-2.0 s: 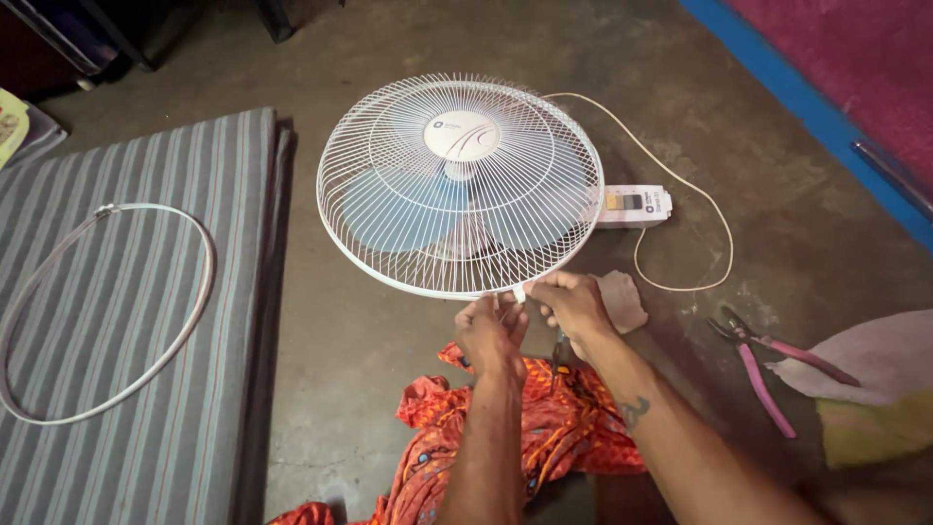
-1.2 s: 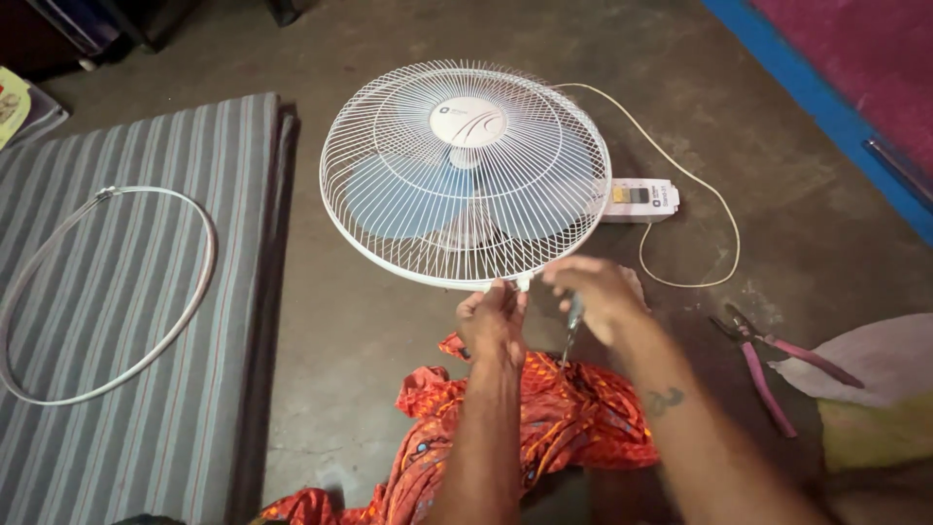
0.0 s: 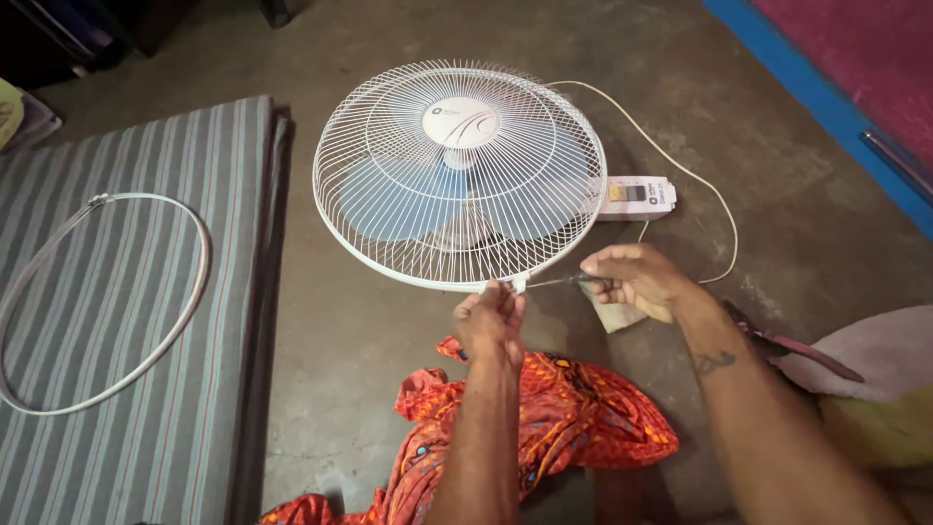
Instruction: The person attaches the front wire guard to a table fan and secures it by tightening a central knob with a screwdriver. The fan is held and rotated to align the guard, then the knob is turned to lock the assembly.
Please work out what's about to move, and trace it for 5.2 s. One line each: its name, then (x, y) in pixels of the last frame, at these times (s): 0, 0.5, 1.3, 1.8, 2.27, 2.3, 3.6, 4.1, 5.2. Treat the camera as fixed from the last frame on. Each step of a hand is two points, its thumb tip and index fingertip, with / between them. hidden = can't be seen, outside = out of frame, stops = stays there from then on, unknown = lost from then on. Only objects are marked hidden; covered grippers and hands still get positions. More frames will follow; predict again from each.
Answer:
right hand: (594, 266)/(585, 269) (574, 285)/(567, 272) (568, 271)/(567, 281) (571, 271)/(564, 277) (565, 274)/(572, 280) (565, 274)/(574, 281) (561, 276)/(558, 278) (561, 274)/(549, 269) (563, 278)/(555, 269)

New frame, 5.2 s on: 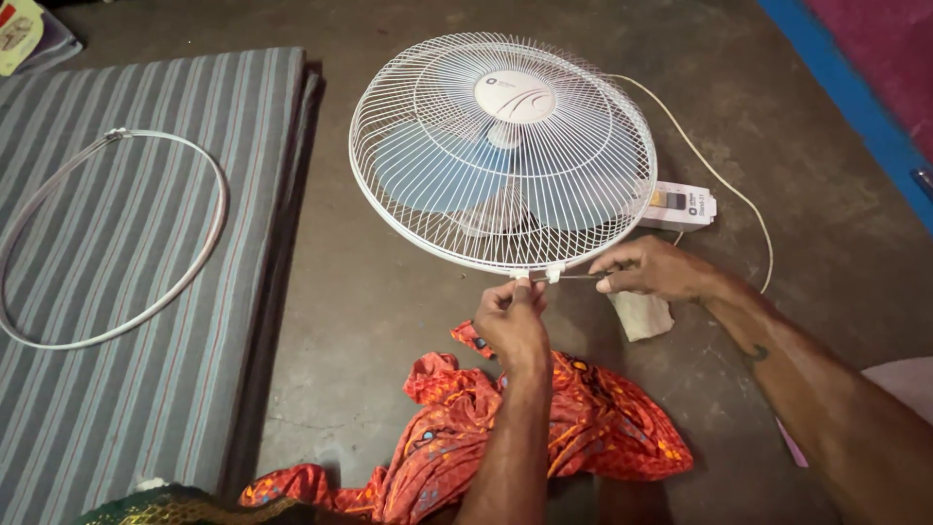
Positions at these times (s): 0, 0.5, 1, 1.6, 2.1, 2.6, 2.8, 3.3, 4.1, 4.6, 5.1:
screwdriver with blue-grey handle: (604, 274) (604, 277) (597, 283) (608, 279) (581, 301) (584, 302) (584, 299) (576, 312) (582, 309) (585, 304) (587, 314)
right hand: (604, 288)/(594, 277) (602, 287)/(595, 282) (584, 293)/(578, 291) (582, 290)/(577, 290) (552, 287)/(556, 279) (553, 287)/(555, 281) (553, 284)/(556, 283) (554, 279)/(555, 276) (557, 279)/(562, 279) (557, 280)/(560, 281) (565, 283)/(559, 281)

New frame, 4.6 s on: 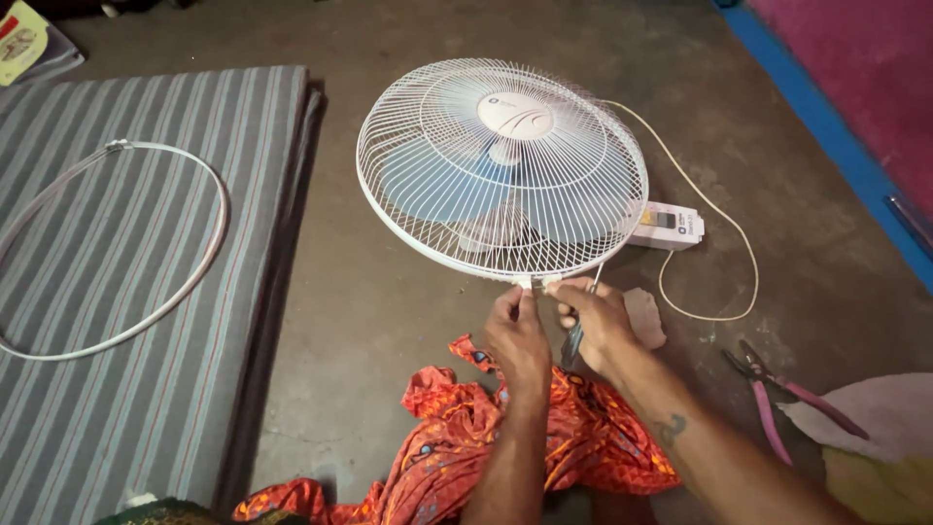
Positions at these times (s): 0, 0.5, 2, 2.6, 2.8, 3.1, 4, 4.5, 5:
screwdriver with blue-grey handle: (583, 312) (585, 321) (578, 321) (583, 320) (581, 320) (578, 319) (585, 275) (577, 270) (578, 271)
left hand: (523, 292)/(523, 288) (521, 292)/(523, 292) (525, 286)/(524, 291) (535, 285)/(524, 288) (530, 280)/(521, 288) (538, 281)/(515, 289) (542, 280)/(517, 281) (529, 275)/(515, 282) (525, 275)/(517, 282)
right hand: (556, 289)/(558, 290) (564, 291)/(558, 290) (554, 293)/(554, 290) (560, 279)/(560, 292) (552, 285)/(556, 294) (554, 289)/(554, 295) (556, 258)/(572, 249) (548, 263)/(574, 249) (548, 259)/(572, 254)

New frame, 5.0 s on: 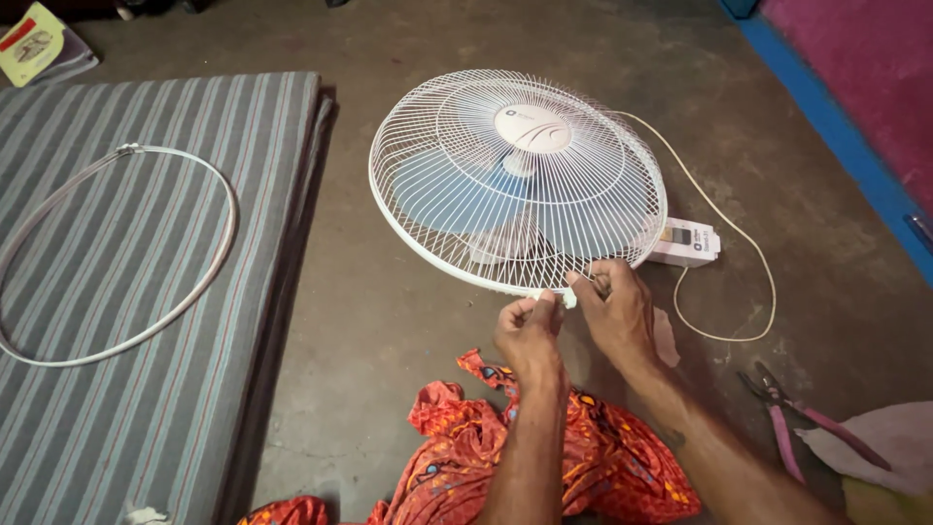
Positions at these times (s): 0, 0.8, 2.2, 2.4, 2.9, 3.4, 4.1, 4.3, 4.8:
screwdriver with blue-grey handle: (602, 289) (613, 298) (610, 304) (611, 303) (607, 306) (607, 303) (614, 298) (606, 294) (630, 316)
left hand: (546, 291)/(537, 299) (534, 295)/(532, 299) (513, 289)/(530, 304) (512, 293)/(527, 301) (516, 294)/(526, 297) (522, 291)/(527, 299) stops
right hand: (571, 276)/(596, 271) (587, 287)/(584, 270) (580, 302)/(576, 289) (577, 299)/(573, 287) (578, 308)/(575, 288) (581, 306)/(578, 289) (580, 295)/(582, 287) (573, 291)/(579, 292) (591, 300)/(590, 279)

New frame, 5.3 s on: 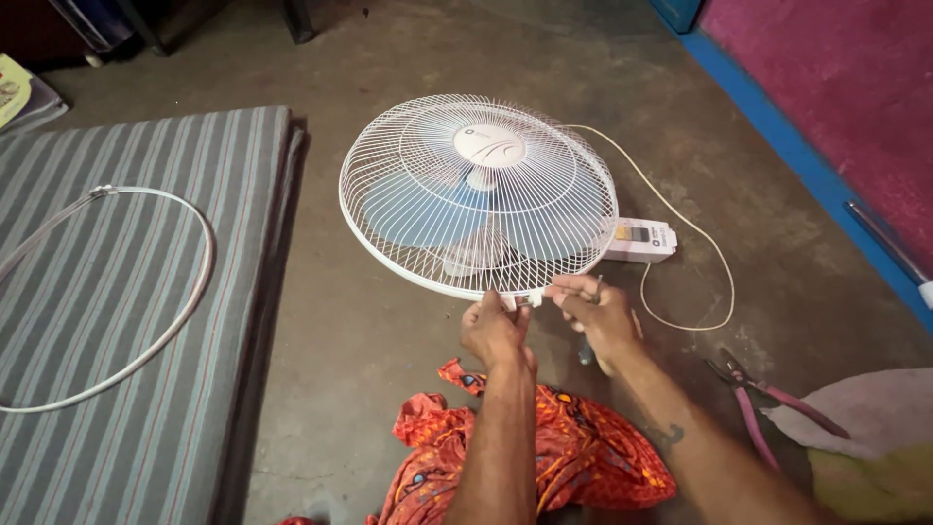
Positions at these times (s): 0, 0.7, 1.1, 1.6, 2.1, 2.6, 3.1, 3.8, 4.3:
screwdriver with blue-grey handle: (592, 321) (592, 330) (603, 322) (604, 335) (578, 322) (575, 305) (572, 298) (573, 282) hidden
right hand: (559, 297)/(555, 281) (554, 308)/(549, 292) (578, 285)/(568, 286) (578, 332)/(565, 314) (574, 335)/(558, 313) (571, 319)/(547, 302) (563, 310)/(558, 311) (560, 295)/(550, 281) (565, 331)/(577, 331)

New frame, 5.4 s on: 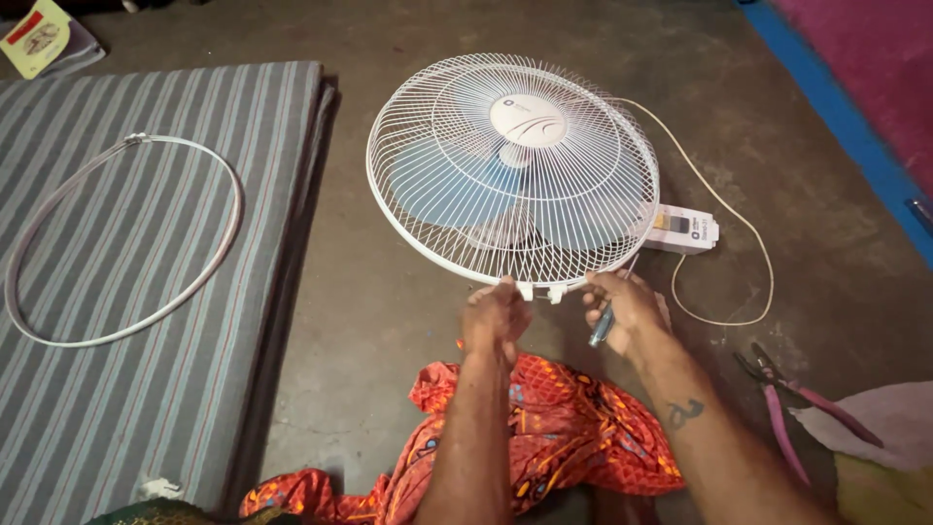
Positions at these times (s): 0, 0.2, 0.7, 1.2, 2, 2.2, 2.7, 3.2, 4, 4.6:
screwdriver with blue-grey handle: (611, 306) (615, 304) (617, 304) (625, 298) (593, 311) (593, 309) (584, 312) (584, 304) (582, 311) (574, 315)
left hand: (508, 279)/(512, 286) (505, 279)/(510, 281) (495, 274)/(500, 283) (492, 263)/(501, 273) (496, 259)/(500, 269) (499, 259)/(502, 269) (503, 258)/(503, 271) (518, 263)/(512, 271) (512, 273)/(517, 283) (518, 279)/(527, 286)
right hand: (593, 275)/(597, 277) (597, 275)/(603, 277) (595, 274)/(601, 276) (603, 265)/(590, 270) (577, 270)/(578, 274) (576, 267)/(579, 274) (565, 269)/(568, 276) (564, 267)/(560, 271) (557, 274)/(557, 281) (549, 273)/(553, 293)

